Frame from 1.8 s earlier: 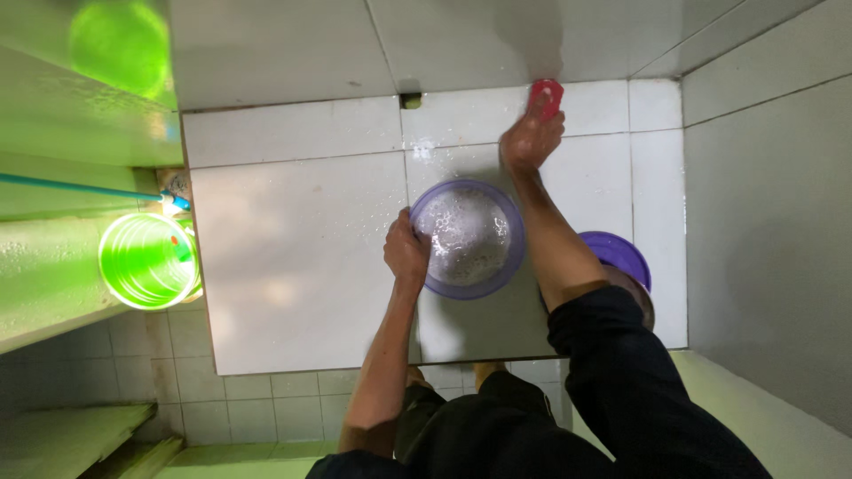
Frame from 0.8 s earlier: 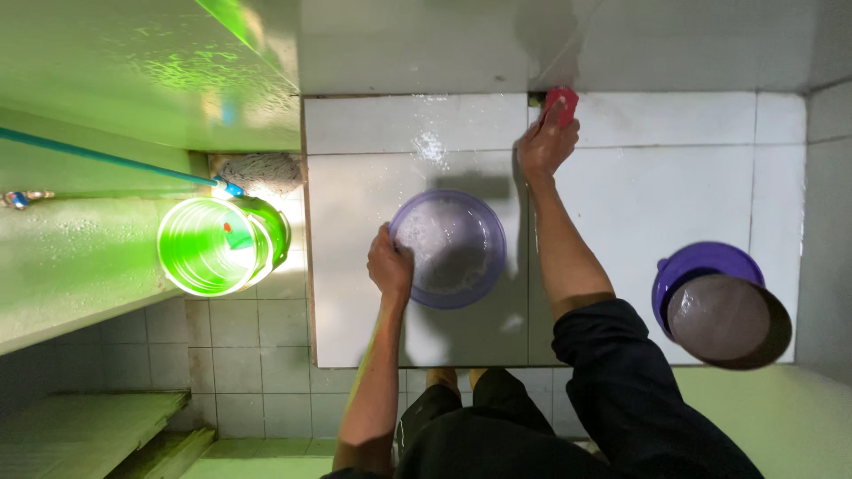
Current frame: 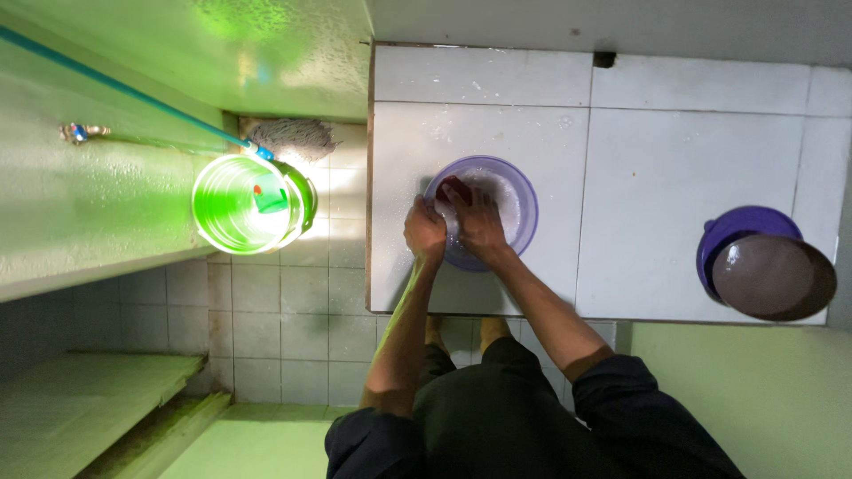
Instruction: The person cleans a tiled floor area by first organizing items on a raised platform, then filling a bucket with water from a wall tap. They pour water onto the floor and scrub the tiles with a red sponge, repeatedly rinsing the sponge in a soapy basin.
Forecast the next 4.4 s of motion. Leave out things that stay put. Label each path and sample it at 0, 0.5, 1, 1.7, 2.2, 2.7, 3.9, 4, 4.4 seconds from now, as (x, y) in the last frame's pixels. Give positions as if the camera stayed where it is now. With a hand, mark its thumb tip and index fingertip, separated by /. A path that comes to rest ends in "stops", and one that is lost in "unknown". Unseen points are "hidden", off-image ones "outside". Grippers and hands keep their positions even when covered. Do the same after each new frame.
red scrub brush: (455, 194) (461, 213) (594, 118) (499, 176) (582, 135) (619, 44) (616, 45) (611, 45) (591, 50)
translucent lavender plastic basin: (481, 213) (475, 226) (462, 230) (511, 194) (540, 183) (540, 177) stops
left hand: (430, 207)/(428, 200) (424, 215)/(423, 211) (414, 222)/(407, 201) (464, 190)/(461, 182) (495, 181)/(486, 163) (494, 176)/(482, 157) (489, 168)/(478, 147) stops
right hand: (469, 217)/(455, 182) (465, 224)/(462, 187) (576, 136)/(592, 103) (504, 203)/(502, 167) (578, 142)/(581, 132) (600, 50)/(624, 44) (607, 38)/(601, 41) (600, 42)/(582, 53) (595, 47)/(582, 59)

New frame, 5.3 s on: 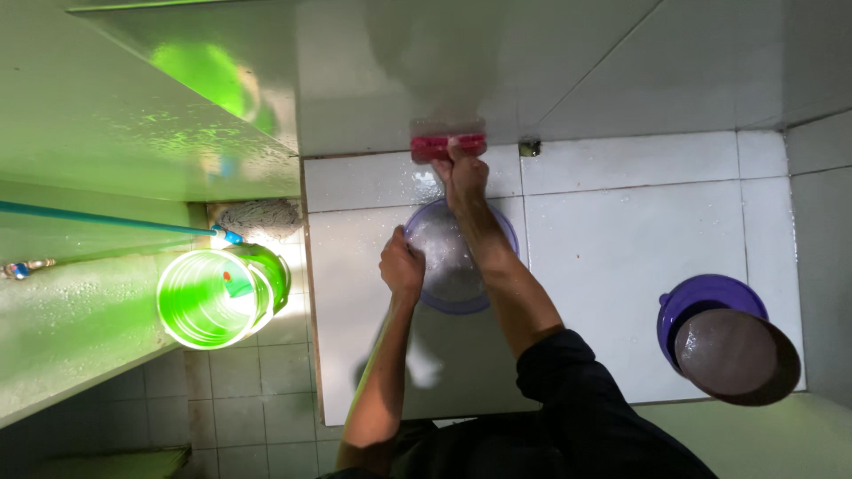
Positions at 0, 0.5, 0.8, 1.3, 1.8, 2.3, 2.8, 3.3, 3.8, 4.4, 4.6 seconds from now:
red scrub brush: (447, 146) (478, 134) (391, 118) (363, 109) (360, 82) (544, 77) (493, 196) (716, 92) (495, 177) (564, 225) (586, 269)
translucent lavender plastic basin: (459, 255) (447, 263) (447, 268) (446, 268) (446, 260) (487, 221) (510, 205) (501, 212) (501, 204) (567, 248) (602, 254)
left hand: (409, 249)/(402, 229) (399, 255)/(389, 230) (395, 253)/(385, 234) (395, 251)/(392, 233) (398, 247)/(392, 229) (430, 216)/(426, 201) (462, 216)/(453, 198) (457, 218)/(447, 200) (459, 211)/(450, 194) (526, 252)/(517, 239) (564, 246)/(554, 239)
right hand: (469, 139)/(468, 138) (471, 132)/(490, 125) (393, 116)/(400, 112) (367, 106)/(382, 100) (368, 84)/(381, 79) (537, 87)/(552, 73) (501, 210)/(508, 186) (693, 90)/(732, 68) (486, 198)/(506, 149) (560, 248)/(554, 224) (604, 244)/(596, 219)

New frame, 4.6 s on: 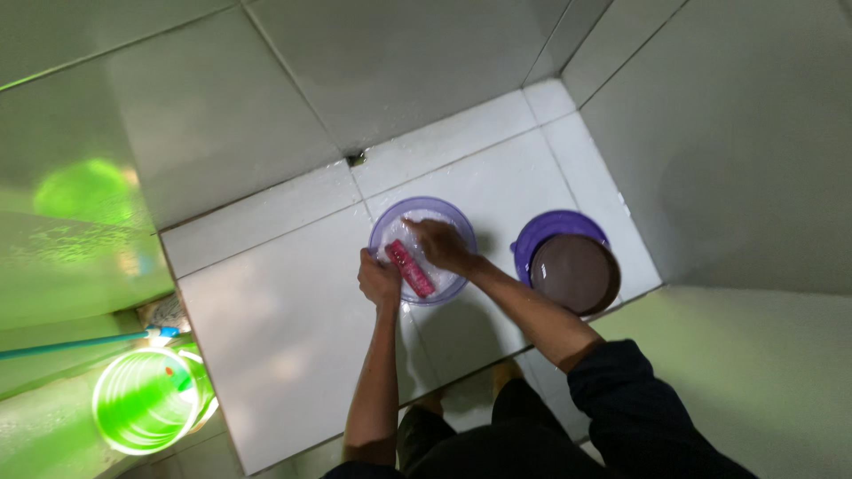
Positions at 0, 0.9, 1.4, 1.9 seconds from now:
red scrub brush: (410, 269) (427, 239) (488, 58) (424, 63)
translucent lavender plastic basin: (423, 250) (446, 227) (454, 231) (446, 226)
left hand: (387, 257)/(376, 254) (411, 242)/(392, 232) (414, 250)/(396, 232) (404, 243)/(387, 225)
right hand: (417, 242)/(401, 224) (437, 238)/(422, 215) (462, 73)/(516, 43) (414, 87)/(448, 50)

